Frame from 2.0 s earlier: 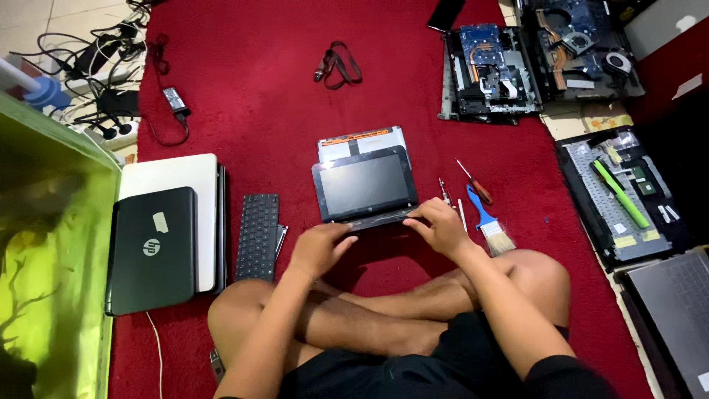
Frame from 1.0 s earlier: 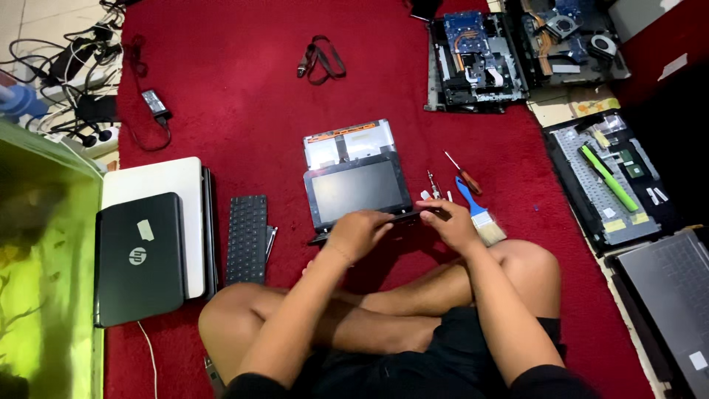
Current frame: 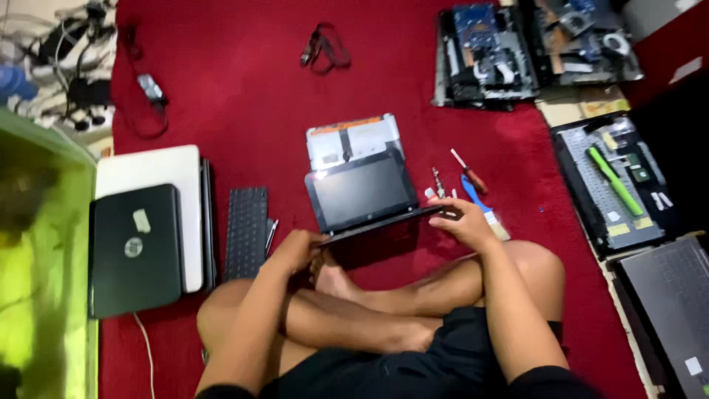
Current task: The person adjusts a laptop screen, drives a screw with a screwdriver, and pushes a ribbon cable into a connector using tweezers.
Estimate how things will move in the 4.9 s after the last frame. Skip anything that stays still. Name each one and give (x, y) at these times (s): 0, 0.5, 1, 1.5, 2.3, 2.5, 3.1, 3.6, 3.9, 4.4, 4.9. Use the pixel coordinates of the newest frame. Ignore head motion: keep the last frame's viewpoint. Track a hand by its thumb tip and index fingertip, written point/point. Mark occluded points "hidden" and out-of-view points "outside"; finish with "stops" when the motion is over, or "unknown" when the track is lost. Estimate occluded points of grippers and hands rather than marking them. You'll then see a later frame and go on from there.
small black laptop without keyboard: (366, 202) (366, 203) (370, 219) (367, 201) (369, 200) (367, 195) stops
left hand: (321, 255)/(329, 245) (323, 250)/(326, 237) (326, 250)/(325, 241) (321, 218)/(318, 195) (350, 252)/(328, 211) (350, 253)/(328, 212) (350, 250)/(353, 214) (362, 255)/(369, 238) (361, 257)/(364, 244) (390, 284)/(376, 284) (292, 291)/(296, 273)
right hand: (428, 222)/(434, 201) (435, 222)/(426, 208) (427, 226)/(426, 223) (414, 195)/(416, 189) (412, 167)/(410, 171) (411, 164)/(413, 175) (455, 252)/(469, 252) (446, 267)/(455, 254) (425, 272)/(433, 269) (408, 281)/(429, 275) (427, 269)/(437, 266)

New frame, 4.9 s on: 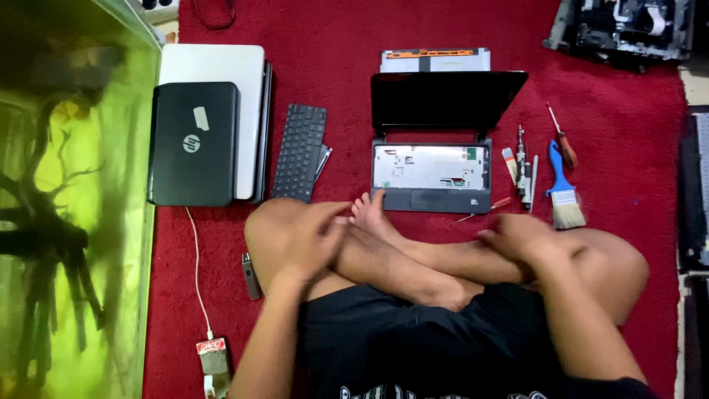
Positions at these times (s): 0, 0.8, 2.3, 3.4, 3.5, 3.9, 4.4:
slim red precision screwdriver: (487, 208) (487, 208) hidden (446, 173) (446, 170) (468, 159) (461, 159)
left hand: (342, 221)/(350, 203) (268, 206)/(274, 195) (412, 211)/(431, 184) (339, 171)/(338, 170) (341, 171)/(338, 170) (385, 155)/(386, 147) (407, 156)/(401, 144)
right hand: (484, 232)/(495, 232) (553, 186)/(554, 176) (456, 199)/(457, 193) (454, 186)/(450, 174) (452, 183)/(450, 171) (477, 163)/(481, 157) (472, 162)/(482, 158)

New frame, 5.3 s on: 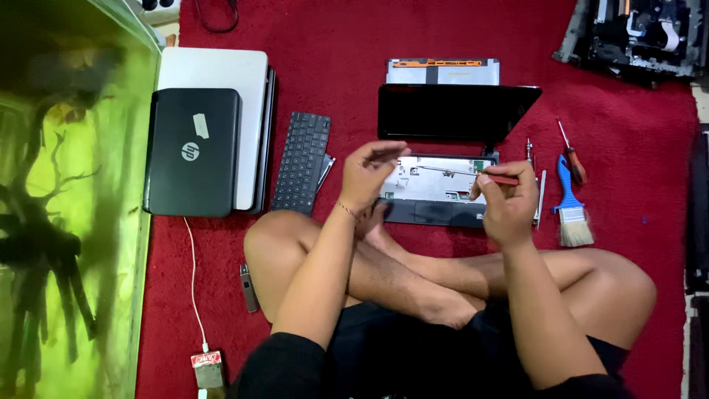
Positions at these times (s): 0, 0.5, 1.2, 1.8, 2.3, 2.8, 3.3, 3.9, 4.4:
slim red precision screwdriver: (470, 174) (410, 152) (396, 150) (391, 148) (388, 149) hidden hidden hidden hidden
left hand: (400, 162)/(402, 143) (374, 183)/(379, 166) (373, 179)/(379, 169) (375, 177)/(378, 170) (375, 172)/(378, 162) (380, 150)/(387, 126) (380, 151)/(371, 113) (387, 154)/(377, 114) (382, 156)/(384, 153)
right hand: (482, 175)/(490, 171) (412, 153)/(416, 144) (397, 151)/(400, 143) (394, 152)/(395, 145) (390, 149)/(397, 148) (381, 145)/(390, 134) (377, 143)/(384, 134) (390, 147)/(384, 136) (393, 150)/(387, 142)

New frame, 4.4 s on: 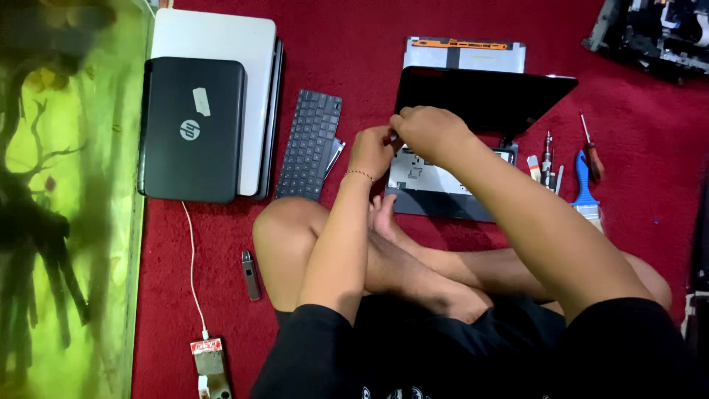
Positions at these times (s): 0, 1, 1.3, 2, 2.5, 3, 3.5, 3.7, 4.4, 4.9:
slim red precision screwdriver: hidden hidden hidden hidden hidden (437, 142) (486, 153) (485, 154) (480, 155) (463, 146)
left hand: (395, 143)/(397, 140) (357, 165)/(355, 166) (362, 164)/(358, 166) (369, 167)/(360, 164) (375, 164)/(368, 163) (391, 145)/(391, 138) (438, 153)/(438, 140) (440, 154)/(438, 142) (434, 160)/(442, 140) (416, 174)/(428, 152)
right hand: (411, 139)/(404, 130) (407, 130)/(411, 125) (401, 137)/(403, 130) (403, 137)/(411, 123) (401, 142)/(402, 125) (443, 145)/(449, 135) (499, 155)/(505, 149) (497, 156)/(501, 150) (492, 155)/(495, 148) (464, 149)/(470, 143)

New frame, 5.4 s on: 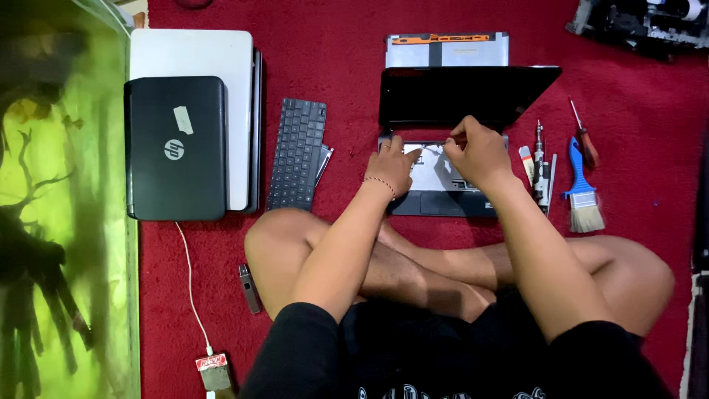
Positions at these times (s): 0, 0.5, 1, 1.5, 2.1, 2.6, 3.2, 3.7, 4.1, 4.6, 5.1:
slim red precision screwdriver: (446, 143) (442, 142) (426, 141) hidden hidden hidden hidden hidden hidden hidden hidden
left hand: (407, 176)/(417, 155) (407, 174)/(417, 153) (411, 162)/(415, 147) (429, 143)/(427, 136) (424, 142)/(425, 90) (436, 141)/(437, 136) (427, 148)/(431, 144) (432, 149)/(436, 147) (429, 148)/(431, 144) (423, 156)/(429, 148) (416, 153)/(419, 135)
right hand: (448, 143)/(454, 136) (445, 143)/(449, 137) (434, 139)/(445, 134) (426, 141)/(437, 130) (437, 133)/(439, 126) (440, 130)/(439, 122) (432, 127)/(445, 131) (426, 134)/(441, 127) (427, 129)/(443, 129) (434, 137)/(441, 137) (440, 137)/(439, 136)

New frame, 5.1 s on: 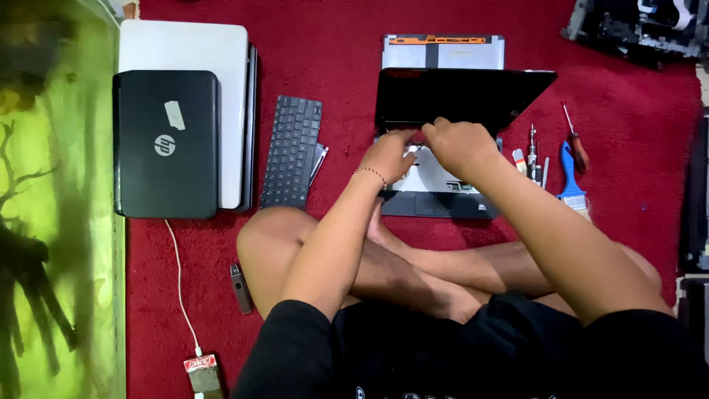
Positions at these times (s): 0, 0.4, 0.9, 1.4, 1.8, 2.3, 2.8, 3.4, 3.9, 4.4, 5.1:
slim red precision screwdriver: hidden (428, 148) (435, 178) (463, 169) (463, 163) (463, 164) (462, 169) (439, 156) (417, 155) (415, 154) (402, 148)
left hand: (413, 155)/(415, 137) (330, 141)/(333, 144) (350, 159)/(346, 157) (397, 155)/(398, 153) (412, 148)/(419, 153) (414, 152)/(419, 159) (414, 161)/(418, 168) (391, 151)/(394, 145) (387, 169)/(393, 167) (388, 168)/(393, 166) (403, 166)/(404, 142)
right hand: (436, 139)/(436, 138) (438, 150)/(442, 147) (444, 180)/(446, 176) (476, 169)/(479, 167) (476, 163)/(480, 159) (475, 163)/(479, 160) (475, 167)/(479, 163) (447, 159)/(452, 153) (422, 153)/(428, 149) (419, 154)/(425, 149) (414, 143)/(420, 139)

